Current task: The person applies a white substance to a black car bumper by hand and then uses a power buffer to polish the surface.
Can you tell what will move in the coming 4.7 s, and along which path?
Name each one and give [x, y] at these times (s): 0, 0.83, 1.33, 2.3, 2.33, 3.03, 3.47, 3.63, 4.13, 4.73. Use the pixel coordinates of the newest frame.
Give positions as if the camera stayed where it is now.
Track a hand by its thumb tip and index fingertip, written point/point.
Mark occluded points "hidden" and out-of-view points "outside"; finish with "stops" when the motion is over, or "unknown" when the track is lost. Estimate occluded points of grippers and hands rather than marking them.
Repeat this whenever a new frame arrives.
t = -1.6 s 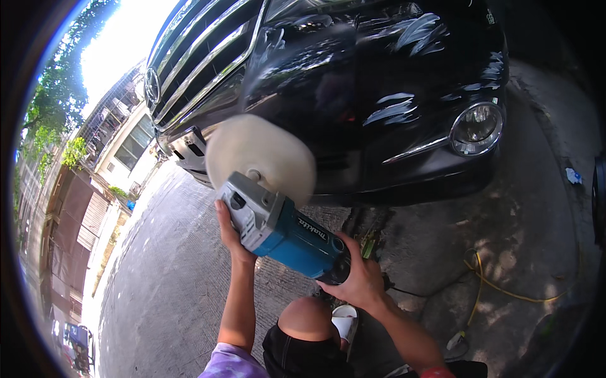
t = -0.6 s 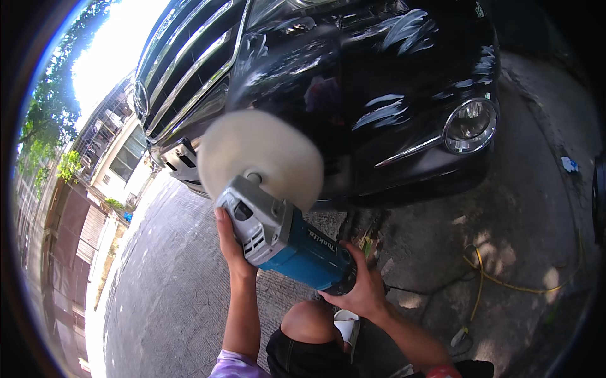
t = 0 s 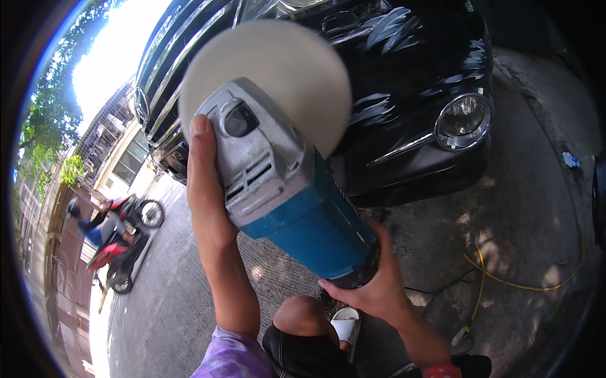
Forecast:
teal Makita power buffer with white pad: [279, 165] [246, 195] [277, 236] [267, 209] [271, 205] [269, 181] [240, 164] [239, 181] [232, 161] [275, 133]
left hand: [190, 123]/[227, 110] [175, 177]/[201, 153] [227, 232]/[245, 215] [193, 192]/[224, 174] [195, 189]/[227, 172] [190, 151]/[225, 131] [169, 123]/[210, 115] [169, 147]/[211, 137] [168, 106]/[214, 102] [209, 64]/[238, 48]
right hand: [323, 285]/[363, 217] [304, 285]/[328, 225] [331, 296]/[344, 248] [319, 312]/[357, 245] [322, 314]/[363, 245] [328, 329]/[384, 254] [283, 339]/[358, 245] [274, 359]/[358, 252] outside/[358, 267] [271, 362]/[377, 260]

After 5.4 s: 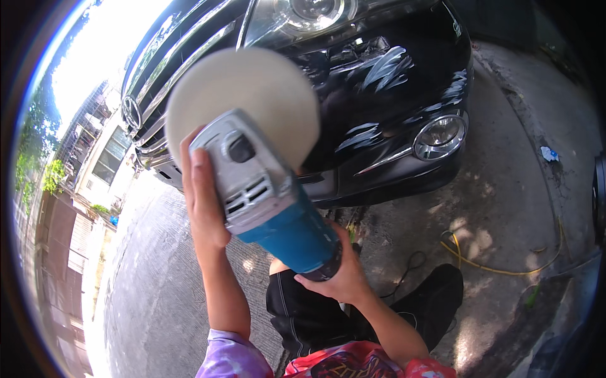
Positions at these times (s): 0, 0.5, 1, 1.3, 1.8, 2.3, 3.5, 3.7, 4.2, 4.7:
teal Makita power buffer with white pad: [258, 170] [239, 188] [297, 229] [318, 209] [302, 236] [293, 178] [274, 214] [260, 188] [224, 198] [242, 167]
left hand: [189, 150]/[210, 128] [180, 182]/[192, 160] [241, 230]/[252, 210] [248, 202]/[267, 182] [251, 239]/[268, 220] [212, 172]/[247, 149] [224, 221]/[239, 201] [203, 194]/[211, 173] [177, 214]/[186, 188] [185, 182]/[186, 156]
right hand: [297, 279]/[327, 219] [294, 274]/[313, 219] [347, 300]/[366, 252] [373, 310]/[406, 246] [361, 310]/[379, 247] [383, 336]/[446, 228] [348, 290]/[360, 229] [331, 282]/[350, 222] [288, 256]/[291, 206] [296, 251]/[314, 203]

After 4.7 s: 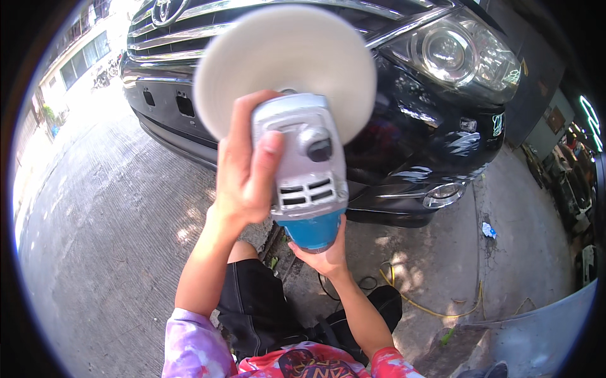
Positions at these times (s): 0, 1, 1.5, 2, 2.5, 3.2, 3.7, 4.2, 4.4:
teal Makita power buffer with white pad: [298, 142] [358, 164] [338, 155] [347, 152] [402, 163] [434, 187] [439, 166] [431, 164] [405, 205]
left hand: [276, 131]/[273, 94] [369, 140]/[354, 115] [341, 78]/[337, 69] [341, 35]/[329, 48] [398, 100]/[428, 62] [489, 215]/[385, 98] [509, 182]/[349, 55] [474, 158]/[348, 65] [444, 240]/[337, 121]
right hand: [289, 247]/[324, 205] [315, 285]/[355, 241] [300, 298]/[342, 237] [316, 304]/[350, 231] [334, 312]/[368, 243] [407, 346]/[430, 269] [435, 351]/[445, 256] [430, 348]/[444, 260] [406, 371]/[440, 284]

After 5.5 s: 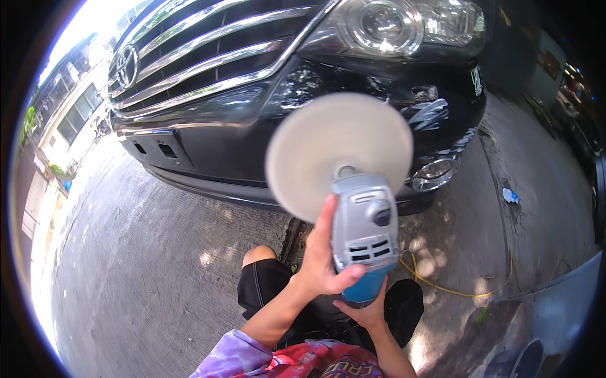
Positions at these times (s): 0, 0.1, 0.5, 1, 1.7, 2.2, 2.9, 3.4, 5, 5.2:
teal Makita power buffer with white pad: [358, 203] [355, 197] [210, 185] [263, 154] [245, 206] [345, 179] [354, 170] [360, 150] [319, 229] [314, 209]
left hand: [363, 270]/[325, 193] [356, 267]/[317, 185] [181, 228]/[151, 181] [237, 200]/[187, 111] [224, 253]/[217, 224] [235, 232]/[253, 131] [256, 239]/[267, 131] [319, 156]/[266, 101] [277, 275]/[249, 216] [269, 260]/[240, 195]
right hand: [334, 305]/[373, 264] [327, 302]/[367, 262] [256, 272]/[279, 218] [279, 267]/[318, 210] [302, 289]/[321, 232] [396, 368]/[465, 241] outside/[498, 260] outside/[495, 241] [379, 344]/[420, 263] [376, 339]/[421, 255]

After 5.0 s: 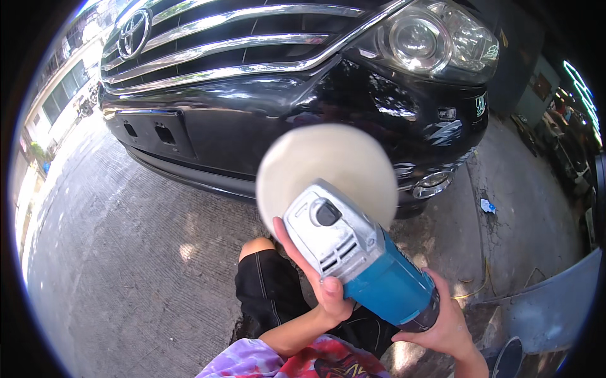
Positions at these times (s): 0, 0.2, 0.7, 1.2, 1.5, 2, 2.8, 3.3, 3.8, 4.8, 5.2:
teal Makita power buffer with white pad: [346, 232] [346, 211] [345, 216] [278, 224] [316, 228] [263, 219] [227, 185] [205, 182] [228, 165] [293, 205] [270, 214]
left hand: [328, 281]/[269, 215] [330, 265]/[263, 192] [331, 273]/[265, 196] [250, 267]/[233, 227] [303, 278]/[270, 239] [268, 271]/[222, 232] [233, 253]/[170, 212] [228, 262]/[157, 208] [247, 245]/[159, 193] [272, 253]/[226, 196] [232, 264]/[213, 228]
right hand: [393, 339]/[429, 264] [392, 334]/[431, 256] [390, 336]/[430, 257] [332, 303]/[350, 246] [343, 293]/[368, 256] [295, 281]/[316, 246] [258, 249]/[280, 211] [251, 248]/[268, 205] [265, 244]/[288, 200] [314, 299]/[351, 257] [302, 291]/[329, 254]

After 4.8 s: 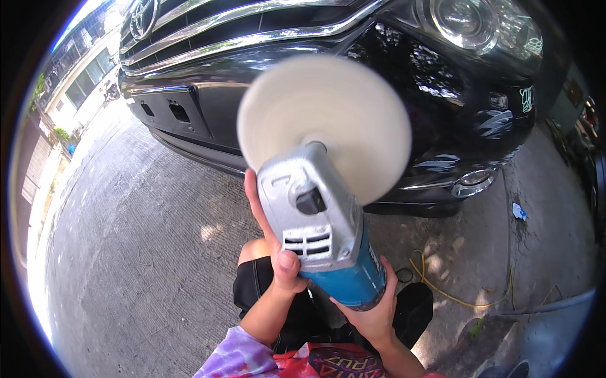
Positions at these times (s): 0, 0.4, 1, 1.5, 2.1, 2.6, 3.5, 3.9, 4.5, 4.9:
teal Makita power buffer with white pad: [320, 194] [294, 202] [360, 229] [279, 206] [362, 142] [267, 180] [359, 203] [452, 195] [484, 204] [323, 216]
left hand: [284, 255]/[242, 179] [245, 256]/[230, 212] [348, 285]/[316, 226] [277, 259]/[235, 218] [401, 217]/[265, 63] [238, 224]/[181, 162] [392, 280]/[269, 146] [522, 222]/[384, 38] [545, 174]/[448, 42] [269, 248]/[245, 193]
right hand: [334, 301]/[381, 259] [322, 290]/[357, 252] [347, 301]/[385, 274] [311, 276]/[336, 241] [332, 285]/[385, 226] [306, 281]/[339, 224] [350, 320]/[392, 256] [378, 356]/[434, 264] [389, 371]/[445, 275] [350, 311]/[389, 258]

